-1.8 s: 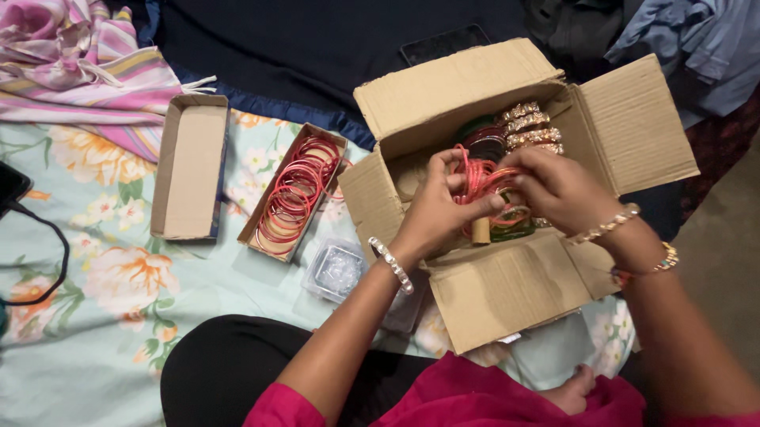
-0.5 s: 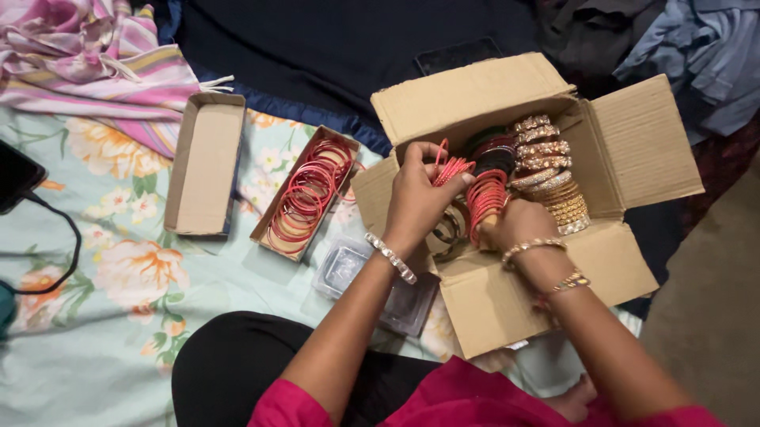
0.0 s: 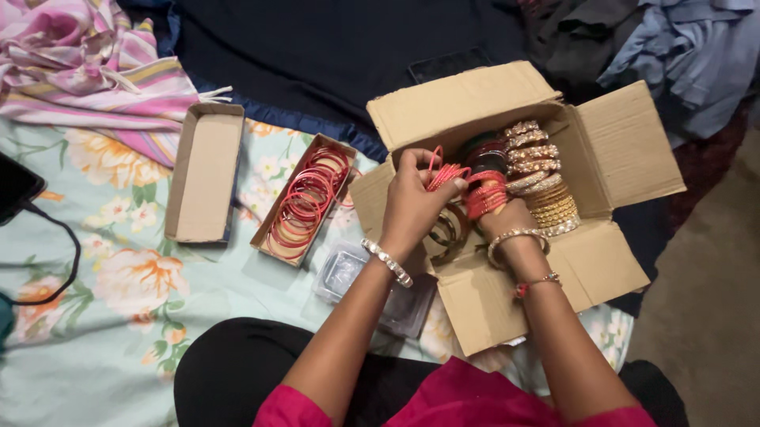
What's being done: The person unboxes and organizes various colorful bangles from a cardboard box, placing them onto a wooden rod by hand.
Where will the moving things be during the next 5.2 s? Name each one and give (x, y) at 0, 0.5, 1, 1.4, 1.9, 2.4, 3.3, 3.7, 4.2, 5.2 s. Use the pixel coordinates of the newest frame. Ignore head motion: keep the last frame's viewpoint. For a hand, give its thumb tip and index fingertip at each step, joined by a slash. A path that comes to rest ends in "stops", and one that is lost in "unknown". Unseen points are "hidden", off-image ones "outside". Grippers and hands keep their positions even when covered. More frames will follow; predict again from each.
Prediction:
wooden rod stacked with bangles: (487, 180) (486, 183) (504, 166) (504, 175) (496, 214) (428, 250) (221, 282) (191, 272) (199, 261) (235, 247)
bunch of coral-red bangles: (445, 174) (446, 176) (442, 175) (428, 162) (418, 163) (350, 207) (185, 324) (115, 323) (35, 324) (35, 324)
few thin gold bangles: hidden hidden (503, 135) (500, 156) (484, 209) (404, 251) (158, 310) (116, 292) (122, 274) (168, 262)
bunch of green and maroon bangles: (484, 144) (485, 147) (500, 124) (496, 140) (470, 190) (392, 235) (179, 301) (149, 287) (157, 269) (131, 268)
few bright green bangles: hidden hidden hidden hidden hidden hidden (68, 326) outside outside outside
left hand: (461, 182)/(435, 163) (459, 182)/(433, 163) (451, 179)/(427, 160) (437, 166)/(416, 148) (431, 170)/(409, 144) (363, 218)/(360, 197) (164, 301)/(170, 294) (100, 310)/(101, 300) (113, 279)/(65, 272) (163, 273)/(128, 242)
right hand: (480, 216)/(499, 216) (490, 212)/(489, 211) (504, 211)/(502, 189) (509, 226)/(503, 193) (521, 266)/(514, 227) (461, 290)/(453, 259) (263, 277)/(241, 257) (235, 269)/(216, 249) (238, 271)/(224, 249) (271, 259)/(259, 239)

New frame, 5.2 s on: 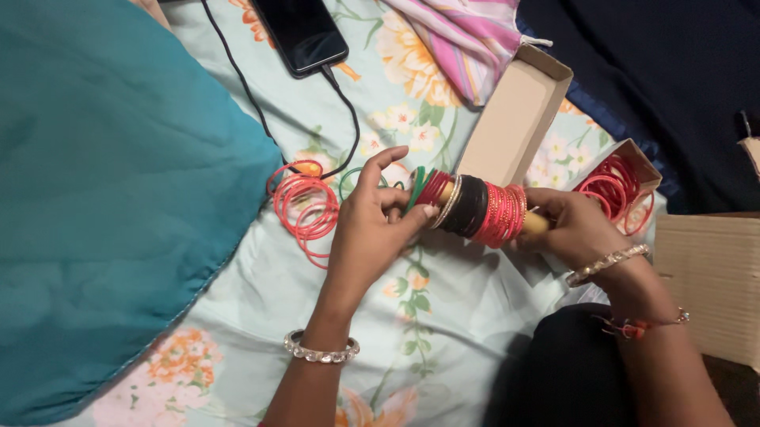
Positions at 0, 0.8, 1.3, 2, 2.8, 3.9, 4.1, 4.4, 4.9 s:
wooden rod stacked with bangles: (475, 208) (477, 214) (482, 220) (493, 214) (485, 215) (501, 219) (499, 215) (492, 218) (485, 215)
few thin gold bangles: (450, 203) (435, 209) (428, 202) (399, 209) stops
bunch of green and maroon bangles: (429, 193) (392, 164) (392, 164) (394, 187) (442, 188) (468, 215) (466, 210) (458, 215) (449, 210)
few bright green bangles: (354, 184) (354, 184) (354, 184) (354, 184) (354, 184) (354, 184) (354, 184) (376, 208) (359, 184)
left hand: (432, 211)/(403, 148) (400, 187)/(414, 174) (433, 210)/(422, 186) (416, 197)/(400, 152) (425, 208)/(433, 142) (360, 191)/(338, 162) (360, 196)/(344, 172) (376, 203)/(363, 177) (350, 185)/(342, 176)
right hand: (518, 247)/(499, 211) (525, 241)/(516, 204) (525, 244)/(514, 212) (535, 254)/(519, 217) (521, 253)/(505, 218) (537, 247)/(528, 216) (537, 245)/(525, 214) (528, 247)/(514, 216) (520, 241)/(509, 211)

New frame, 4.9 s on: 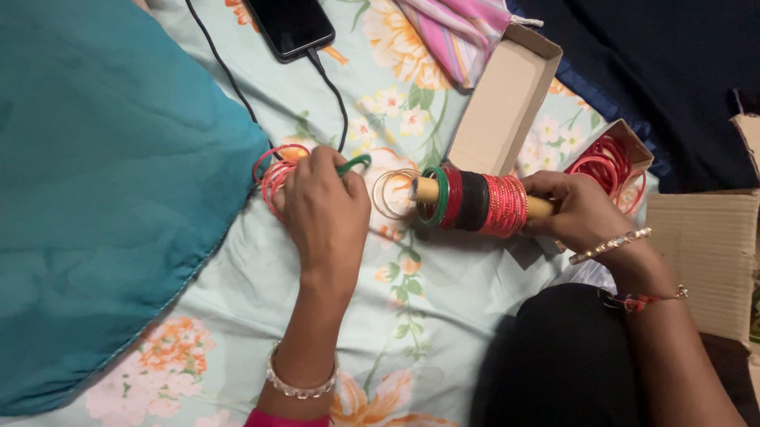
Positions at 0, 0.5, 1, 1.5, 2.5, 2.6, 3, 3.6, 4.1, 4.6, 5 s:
wooden rod stacked with bangles: (482, 202) (480, 193) (488, 188) (475, 140) (303, 67) (310, 70) (379, 152) (381, 134) (387, 116) (385, 130) (394, 122)
bunch of coral-red bangles: (273, 183) (273, 183) (273, 183) (273, 183) (304, 186) (339, 163) (485, 101) (439, 93) (408, 100) (403, 121) (404, 110)
bunch of green and maroon bangles: (445, 197) (445, 186) (446, 190) (405, 169) (240, 130) (247, 133) (316, 174) (338, 164) (327, 157) (326, 150) (338, 146)
few bright green bangles: (354, 165) (430, 170) (436, 194) (391, 183) (173, 148) (182, 147) (280, 177) (302, 172) (276, 166) (272, 157) (287, 157)
left hand: (345, 173)/(337, 164) (428, 179)/(416, 175) (429, 196)/(419, 176) (388, 173)/(387, 156) (218, 140)/(211, 119) (222, 142)/(218, 122) (296, 175)/(295, 159) (318, 167)/(318, 153) (311, 160)/(309, 145) (314, 161)/(286, 133) (329, 157)/(307, 133)
right hand: (518, 227)/(506, 198) (517, 220)/(505, 187) (525, 199)/(543, 167) (538, 162)/(611, 86) (336, 168)/(325, 144) (371, 150)/(363, 125) (488, 103)/(508, 62) (444, 97)/(461, 50) (443, 96)/(452, 41) (449, 115)/(447, 89) (449, 106)/(449, 70)

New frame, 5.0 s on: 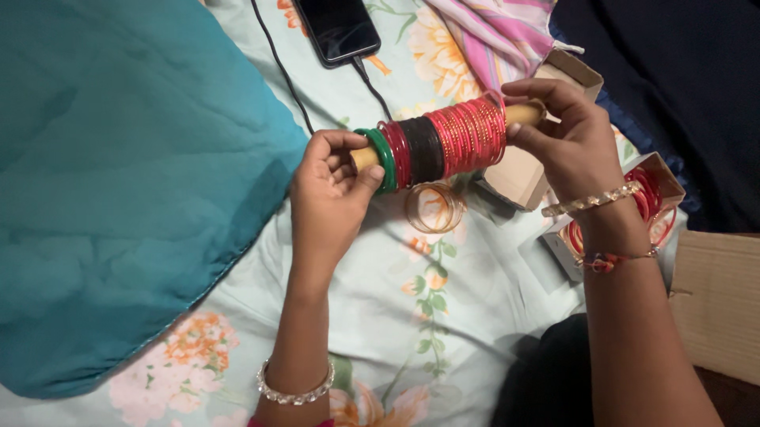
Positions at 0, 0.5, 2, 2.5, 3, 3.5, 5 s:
wooden rod stacked with bangles: (448, 139) (472, 144) (623, 114) (633, 157) (629, 132) (622, 126) outside
bunch of coral-red bangles: (484, 128) (521, 141) hidden hidden hidden hidden hidden
bunch of green and maroon bangles: (389, 157) (413, 153) (540, 136) (550, 161) (541, 152) (532, 149) outside
few bright green bangles: (376, 160) (399, 155) (526, 140) (536, 162) (526, 154) (517, 153) outside
small bunch of coral-red bangles: hidden hidden (640, 183) outside (739, 133) (692, 115) hidden
single coral-red bangle: hidden hidden hidden hidden hidden (596, 230) outside
left hand: (380, 166)/(364, 142) (398, 161)/(383, 139) (528, 130)/(511, 117) (532, 147)/(524, 137) (521, 147)/(512, 133) (512, 141)/(506, 132) outside
right hand: (503, 129)/(506, 94) (552, 161)/(555, 116) (627, 204)/(637, 198) outside (744, 168)/outside (605, 237)/(619, 231) outside

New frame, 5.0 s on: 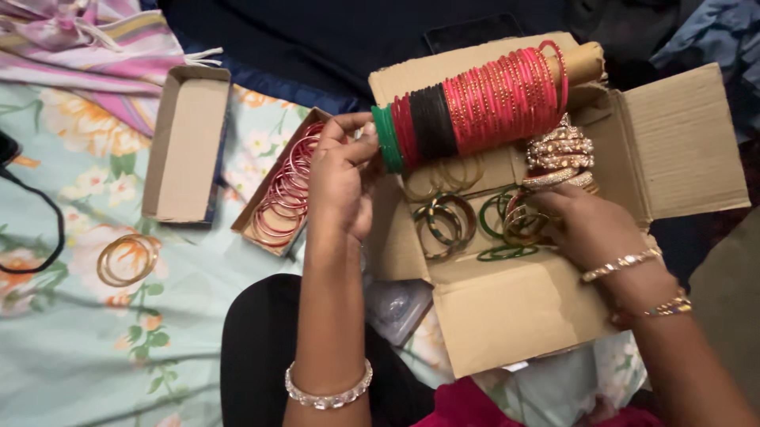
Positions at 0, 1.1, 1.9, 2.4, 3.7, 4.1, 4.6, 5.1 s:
wooden rod stacked with bangles: (484, 102) (478, 104) (354, 70) (328, 72) (331, 86) (370, 101) (424, 95) (468, 110)
bunch of green and maroon bangles: (397, 134) (394, 127) (278, 122) (259, 126) (267, 131) (295, 134) (346, 119) (386, 124)
few bright green bangles: (384, 139) (381, 131) (267, 130) (248, 134) (256, 138) (283, 140) (334, 122) (373, 128)
single coral-red bangle: (553, 75) (543, 89) hidden hidden hidden hidden hidden hidden
few mixed red and metallic bangles: (526, 218) (516, 217) (418, 199) (332, 215) (332, 225) (337, 217) stops
single dark green bangle: hidden hidden hidden hidden (335, 215) (478, 110) (482, 74) (539, 96)
left hand: (377, 134)/(372, 117) (372, 118)/(366, 109) (247, 121)/(245, 111) (233, 129)/(224, 116) (244, 129)/(233, 119) (269, 131)/(263, 120) (324, 113)/(318, 102) (364, 115)/(357, 105)
right hand: (546, 229)/(533, 203) (520, 207)/(507, 196) (434, 185)/(415, 174) (333, 200)/(314, 190) (352, 200)/(343, 195) (508, 102)/(510, 97) (515, 102)/(525, 81) (512, 235)/(523, 220)

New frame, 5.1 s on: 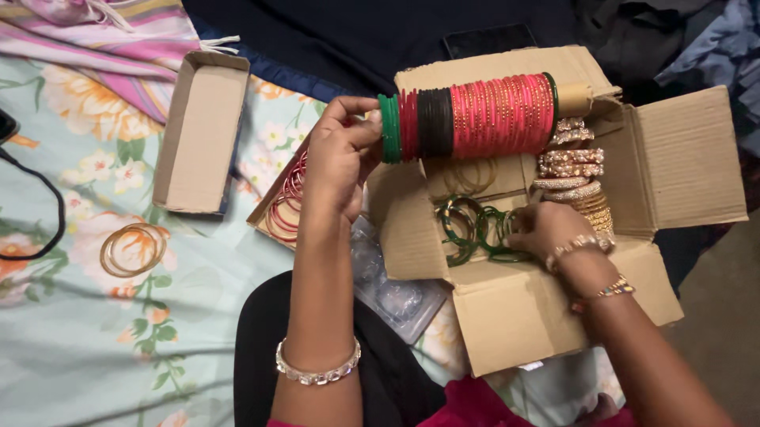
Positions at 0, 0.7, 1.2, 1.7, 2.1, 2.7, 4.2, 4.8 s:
wooden rod stacked with bangles: (482, 116) (484, 114) (463, 103) (444, 106) (430, 94) (402, 47) (520, 128) (521, 129)
bunch of green and maroon bangles: (400, 126) (402, 123) (381, 118) (368, 120) (352, 116) (315, 89) (438, 132) (442, 132)
few bright green bangles: (387, 128) (389, 125) (368, 121) (355, 123) (340, 119) (301, 96) (426, 133) (430, 134)
single dark green bangle: (552, 107) (552, 104) (528, 90) (508, 91) (495, 76) hidden (589, 122) (585, 122)
bunch of thin gold bangles: (467, 177) (467, 177) (457, 184) (478, 178) (488, 158) (365, 185) (226, 248) (226, 248)
left hand: (379, 115)/(372, 105) (383, 112)/(377, 104) (360, 107)/(353, 99) (347, 111)/(339, 103) (329, 108)/(324, 99) (285, 87)/(281, 78) (421, 121)/(417, 111) (425, 124)/(419, 112)
right hand: (511, 241)/(521, 227) (513, 195)/(520, 190) (451, 180)/(478, 172) (473, 182)/(492, 173) (486, 171)/(501, 148) (371, 202)/(376, 160) (506, 246)/(524, 229) (518, 229)/(525, 224)

